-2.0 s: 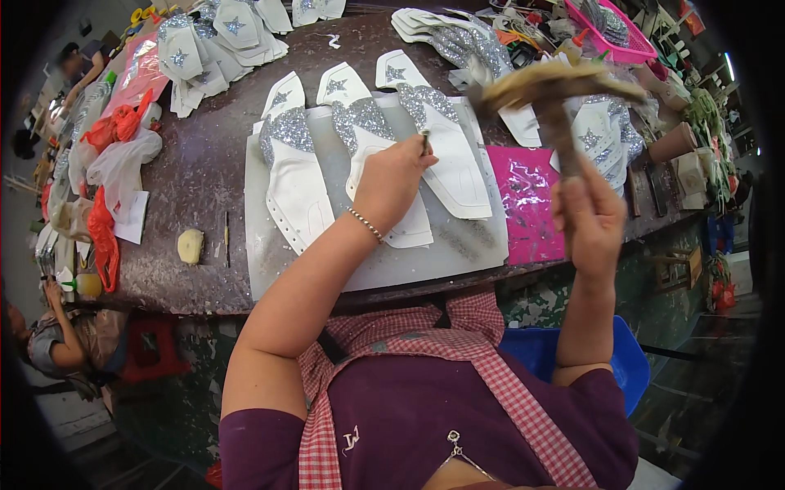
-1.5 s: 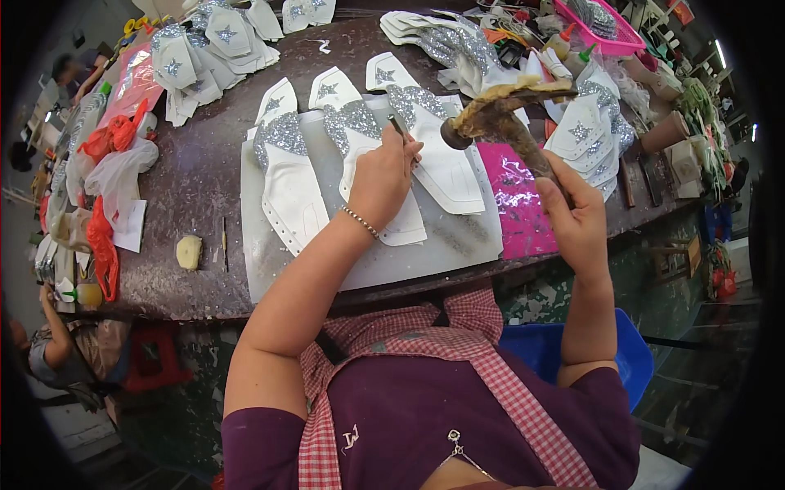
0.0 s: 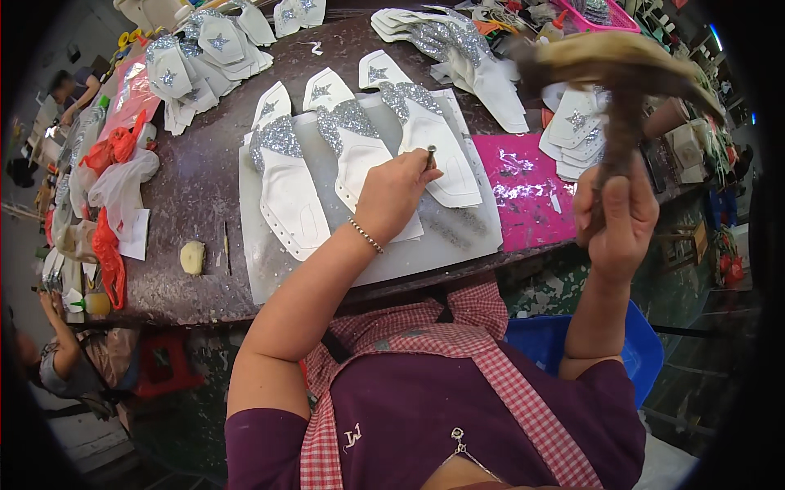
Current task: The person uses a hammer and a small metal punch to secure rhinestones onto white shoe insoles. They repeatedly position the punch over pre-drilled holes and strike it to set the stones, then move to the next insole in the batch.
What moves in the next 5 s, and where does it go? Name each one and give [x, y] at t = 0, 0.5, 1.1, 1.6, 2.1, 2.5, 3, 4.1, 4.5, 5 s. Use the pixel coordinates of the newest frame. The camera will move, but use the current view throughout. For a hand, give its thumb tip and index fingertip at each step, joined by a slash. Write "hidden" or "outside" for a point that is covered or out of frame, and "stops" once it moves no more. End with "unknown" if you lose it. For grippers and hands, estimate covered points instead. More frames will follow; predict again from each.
claw hammer with wooden handle: [623, 120] [525, 147] [568, 121] [678, 133] [533, 169] [548, 154] [533, 160] [403, 199] stops
small metal punch: [429, 160] [415, 156] [425, 172] [438, 171] [422, 163] [431, 168] [417, 150] [224, 222] [179, 244] [265, 167]
left hand: [439, 173]/[424, 168] [432, 169]/[419, 170] [435, 184]/[431, 178] [444, 182]/[432, 178] [434, 175]/[425, 180] [445, 184]/[430, 184] [433, 168]/[428, 175] [177, 237]/[172, 229] [184, 239]/[185, 238] [273, 167]/[271, 170]
right hand: [610, 181]/[598, 137] [551, 197]/[551, 168] [580, 174]/[574, 141] [654, 183]/[634, 130] [558, 210]/[557, 186] [571, 201]/[568, 173] [557, 202]/[554, 169] [429, 229]/[425, 208] stops

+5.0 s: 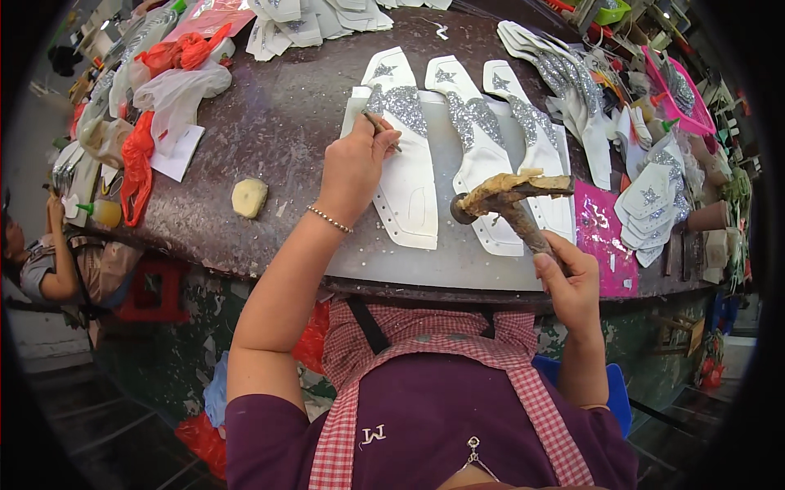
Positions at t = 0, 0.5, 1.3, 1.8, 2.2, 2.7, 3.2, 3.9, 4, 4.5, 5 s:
claw hammer with wooden handle: [521, 220] [614, 98] [514, 111] [480, 106] [497, 144] [462, 129] [584, 182] [566, 137] [582, 142] [631, 140] [600, 173]
small metal punch: [379, 129] [401, 131] [385, 141] [394, 142] [384, 152] [406, 163] [476, 133] [485, 146] [467, 130] [483, 154] [470, 160]
left hand: [389, 132]/[382, 134] [407, 142]/[396, 140] [393, 147]/[388, 147] [398, 149]/[392, 153] [395, 158]/[389, 163] [411, 169]/[400, 166] [485, 144]/[475, 146] [488, 152]/[475, 154] [482, 144]/[472, 151] [488, 164]/[478, 163] [480, 169]/[471, 169]
right hand: [537, 258]/[536, 236] [584, 157]/[571, 113] [536, 163]/[528, 135] [520, 151]/[517, 123] [524, 189]/[521, 165] [521, 181]/[516, 147] [592, 231]/[588, 206] [591, 186]/[592, 158] [601, 188]/[603, 162] [634, 199]/[627, 165] [610, 219]/[609, 194]

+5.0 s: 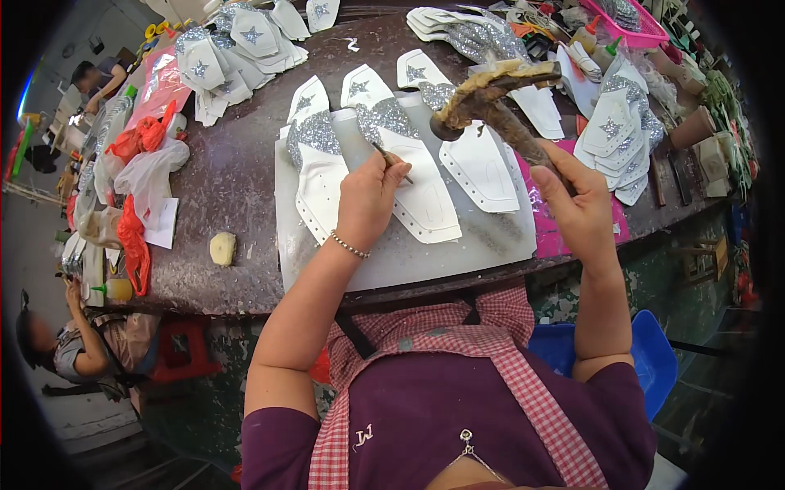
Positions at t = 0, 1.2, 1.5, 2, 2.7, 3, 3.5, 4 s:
claw hammer with wooden handle: [509, 126] [562, 139] [555, 137] [538, 98] [542, 99] [570, 128] [663, 102] [583, 175]
small metal punch: [390, 160] [457, 110] [448, 113] [455, 118] [473, 127] [458, 132] [475, 136] hidden
left hand: [401, 165]/[396, 168] [459, 122]/[449, 125] [457, 120]/[449, 124] [464, 119]/[454, 121] [478, 135]/[464, 136] [470, 139]/[459, 143] [482, 145]/[467, 144] [380, 110]/[387, 115]
right hand: [535, 171]/[531, 144] [575, 182]/[571, 161] [571, 176]/[568, 156] [566, 136]/[562, 111] [578, 135]/[579, 107] [586, 169]/[585, 148] [651, 144]/[641, 104] [594, 204]/[600, 184]

